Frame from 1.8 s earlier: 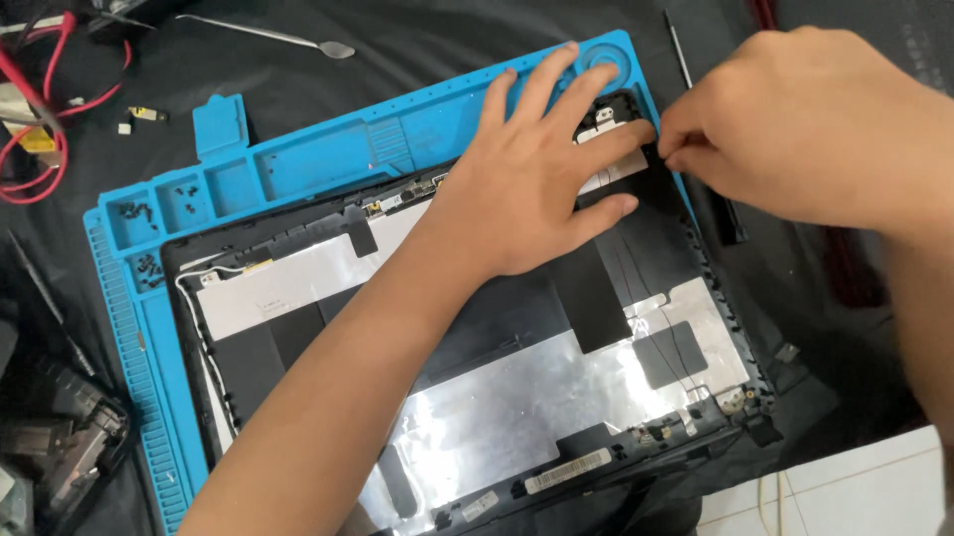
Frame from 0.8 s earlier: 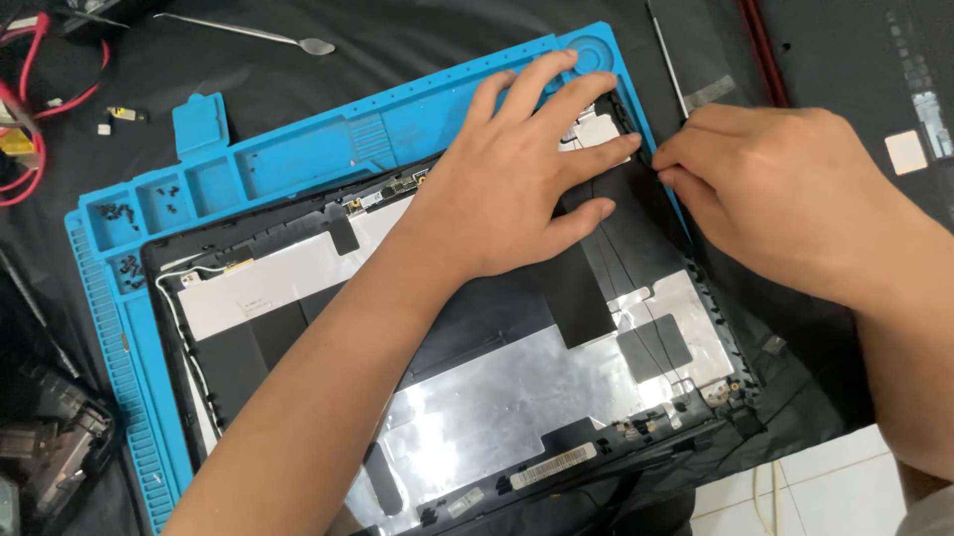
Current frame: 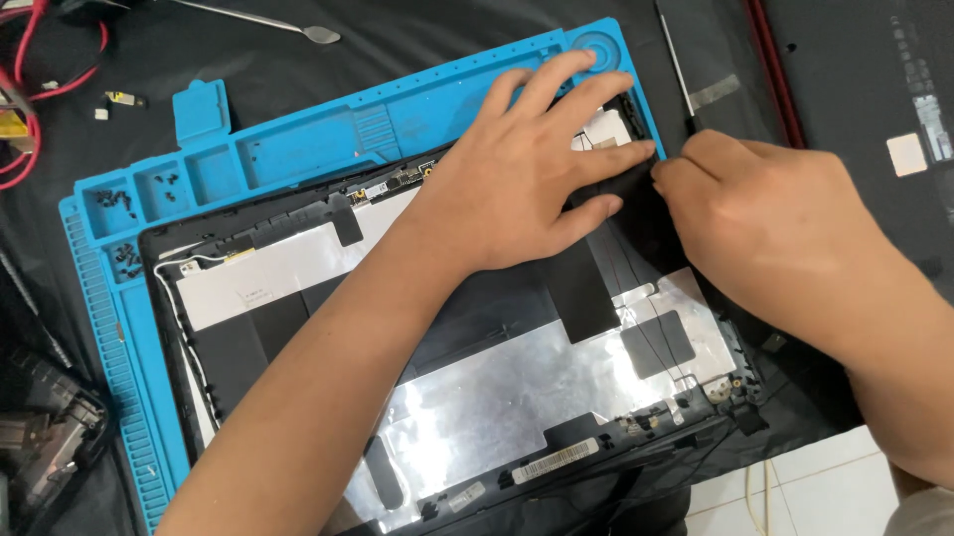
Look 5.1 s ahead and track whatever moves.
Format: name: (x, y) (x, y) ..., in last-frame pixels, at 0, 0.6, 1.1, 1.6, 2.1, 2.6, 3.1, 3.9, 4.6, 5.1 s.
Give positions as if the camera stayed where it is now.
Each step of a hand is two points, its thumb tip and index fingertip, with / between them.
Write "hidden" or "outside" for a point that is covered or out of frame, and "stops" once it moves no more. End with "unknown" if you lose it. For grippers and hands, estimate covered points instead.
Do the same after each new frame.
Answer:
thin black antenna cable: (656, 174) (682, 184) (679, 194) (680, 208) (671, 202) (682, 218) (692, 234) (695, 237) (683, 251) (697, 268)
left hand: (610, 207)/(642, 152) (613, 214)/(649, 158) (616, 216)/(650, 158) (634, 243)/(654, 177) (635, 258)/(657, 189) (634, 252)/(656, 183) (644, 262)/(660, 185) (644, 278)/(672, 205) (640, 286)/(670, 210) (646, 297)/(681, 240)
right hand: (678, 195)/(687, 195) (697, 190)/(695, 177) (692, 208)/(703, 197) (700, 228)/(700, 208) (703, 228)/(715, 222) (697, 257)/(704, 244) (708, 246)/(719, 240) (709, 251)/(710, 231) (696, 270)/(715, 263) (711, 283)/(710, 261)

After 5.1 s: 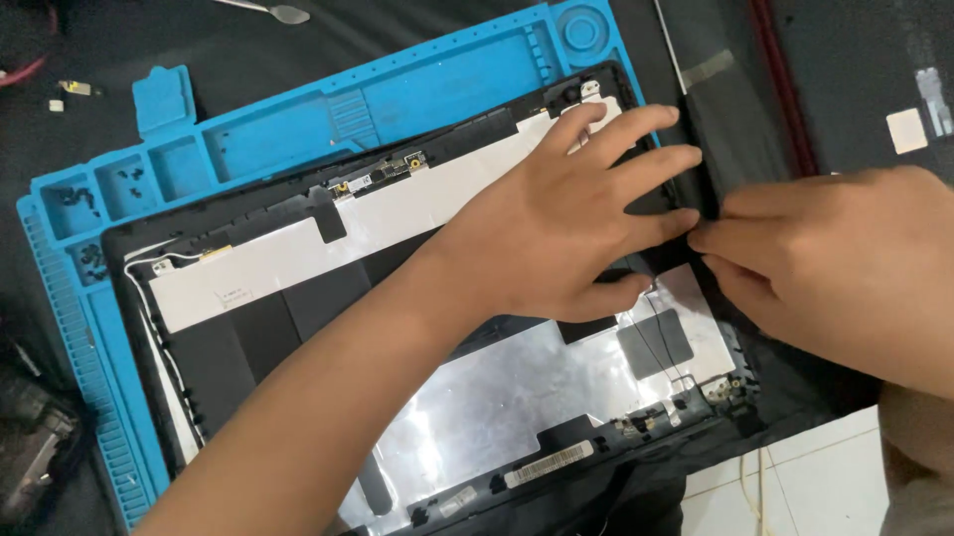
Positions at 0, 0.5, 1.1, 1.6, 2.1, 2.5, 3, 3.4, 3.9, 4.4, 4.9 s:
thin black antenna cable: (696, 250) (715, 250) (713, 261) (712, 267) (698, 276) (687, 279) (675, 298) (704, 297) (707, 309) (719, 313) (716, 313)
left hand: (644, 283)/(681, 223) (643, 286)/(684, 221) (651, 287)/(684, 225) (661, 283)/(673, 244) (654, 295)/(665, 254) (644, 303)/(658, 255) (645, 298)/(646, 260) (646, 290)/(649, 261) (653, 289)/(669, 251) (654, 297)/(690, 247) (656, 312)/(710, 259)
right hand: (711, 266)/(709, 243) (744, 276)/(734, 252) (730, 273)/(727, 259) (729, 288)/(722, 265) (704, 292)/(718, 290) (699, 284)/(710, 283) (680, 311)/(687, 297) (706, 318)/(725, 287) (718, 317)/(727, 300) (732, 318)/(742, 301) (732, 324)/(736, 307)

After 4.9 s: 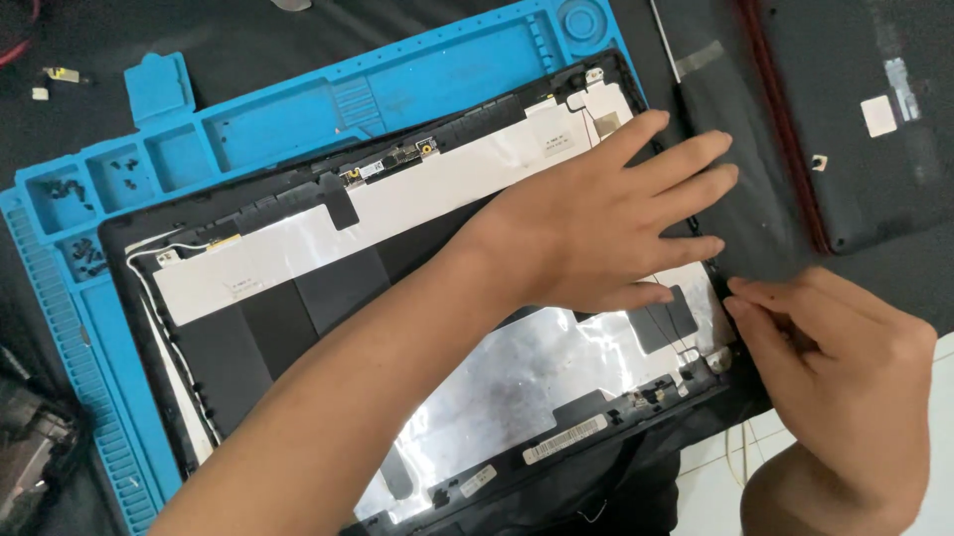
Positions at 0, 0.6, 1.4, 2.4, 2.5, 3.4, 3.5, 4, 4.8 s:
thin black antenna cable: (727, 292) (730, 303) (739, 310) (744, 305) (743, 305) (753, 306) (750, 309) (753, 316) (755, 356)
left hand: (670, 293)/(720, 241) (678, 302)/(724, 241) (676, 300)/(721, 237) (680, 307)/(698, 244) (678, 303)/(689, 243) (680, 304)/(716, 239) (678, 301)/(713, 240) (696, 349)/(747, 287) (690, 356)/(739, 281)
right hand: (742, 302)/(747, 286) (743, 307)/(749, 298) (751, 317)/(760, 301) (755, 313)/(764, 299) (759, 312)/(763, 298) (769, 312)/(767, 302) (768, 317)/(765, 305) (769, 326)/(765, 310) (774, 378)/(768, 352)

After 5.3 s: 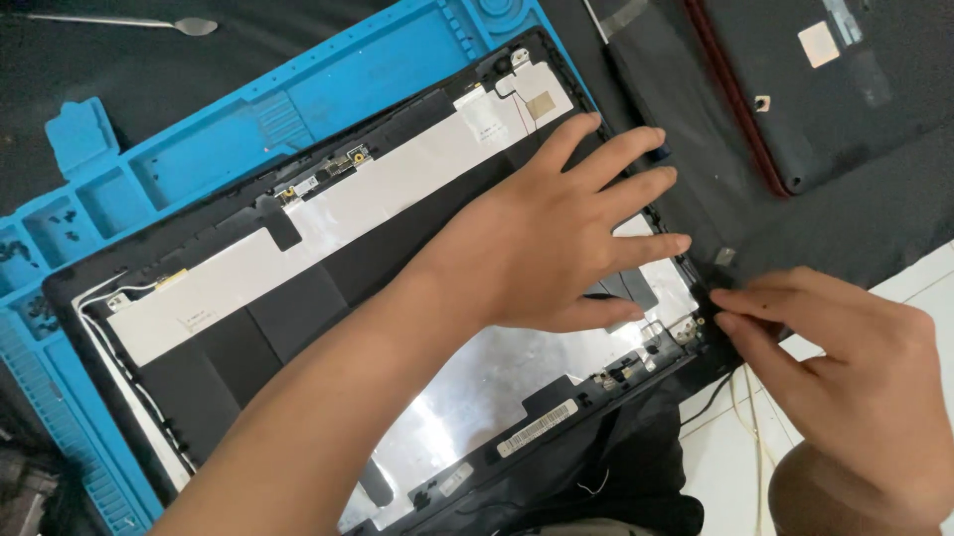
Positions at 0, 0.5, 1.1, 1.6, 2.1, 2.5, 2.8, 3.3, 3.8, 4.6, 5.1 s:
thin black antenna cable: (715, 305) (715, 302) (717, 305) (720, 286) (731, 274) (726, 285) (725, 289) (721, 299) (716, 300) (717, 303) (725, 309)
left hand: (643, 316)/(684, 236) (641, 314)/(681, 235) (641, 349)/(674, 263) (631, 307)/(674, 234) (640, 278)/(696, 251) (627, 290)/(683, 255) (631, 287)/(684, 250) (628, 289)/(679, 249) (635, 307)/(694, 269) (639, 312)/(692, 275) (632, 324)/(652, 283)
right hand: (730, 321)/(728, 293) (734, 316)/(728, 295) (743, 319)/(727, 303) (740, 301)/(727, 275) (763, 283)/(739, 259) (754, 298)/(732, 273) (753, 301)/(730, 276) (745, 315)/(728, 293) (741, 324)/(725, 296) (745, 316)/(731, 297) (741, 313)/(732, 300)

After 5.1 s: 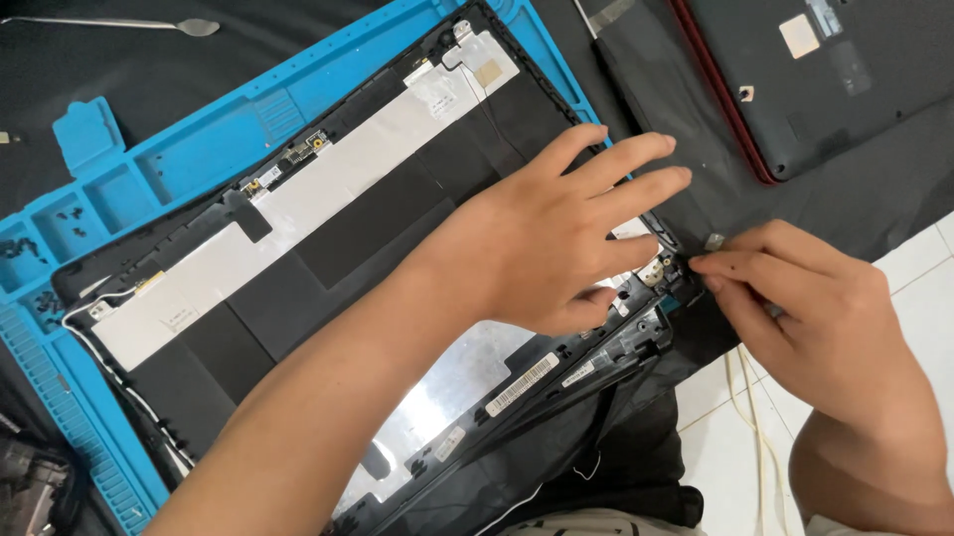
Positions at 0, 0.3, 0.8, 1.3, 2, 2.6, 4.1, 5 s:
thin black antenna cable: (696, 271) (690, 270) (705, 266) (694, 246) (692, 250) (683, 255) (697, 263) (689, 273)
left hand: (604, 288)/(622, 248) (611, 292)/(632, 238) (619, 282)/(631, 219) (542, 171)/(567, 148) (551, 177)/(585, 142) (562, 216)/(600, 183) (600, 298)/(609, 210) (603, 288)/(614, 195)
right hand: (712, 274)/(702, 262) (717, 282)/(697, 260) (726, 272)/(708, 255) (693, 259)/(701, 218) (702, 254)/(702, 231) (700, 263)/(695, 239) (713, 274)/(705, 245) (710, 293)/(696, 266)

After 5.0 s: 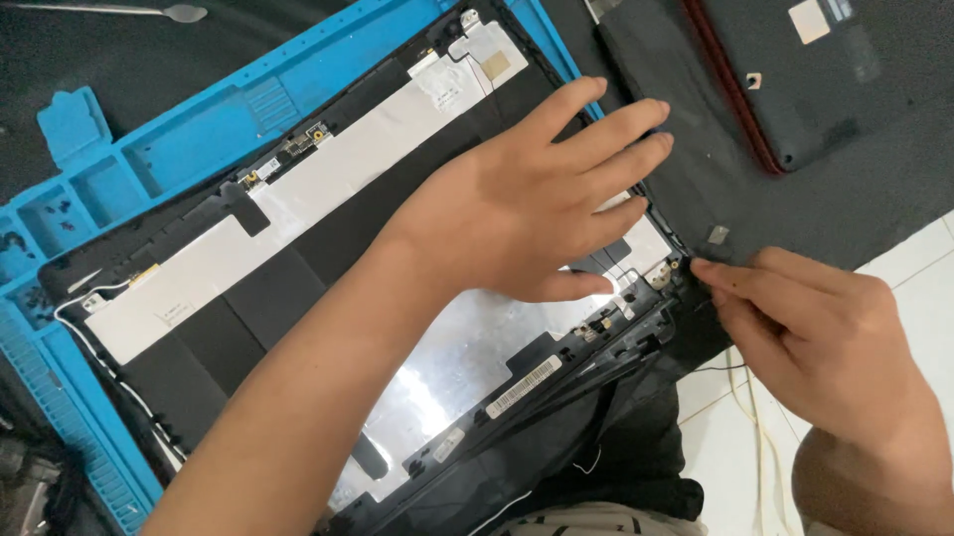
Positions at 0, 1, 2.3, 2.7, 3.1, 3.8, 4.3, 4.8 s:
thin black antenna cable: (699, 275) (705, 290) (704, 279) (709, 285) (711, 312) (704, 280) (690, 267) (687, 271)
left hand: (611, 292)/(622, 196) (635, 331)/(668, 252) (647, 329)/(664, 250) (640, 336)/(665, 256) (648, 335)/(662, 250) (682, 303)/(713, 289) (653, 291)/(659, 258) (639, 303)/(648, 260)
right hand: (722, 295)/(707, 268) (714, 290)/(711, 274) (713, 285)/(720, 272) (720, 289)/(720, 279) (725, 338)/(709, 312) (706, 287)/(716, 269) (721, 272)/(702, 264) (703, 274)/(693, 262)

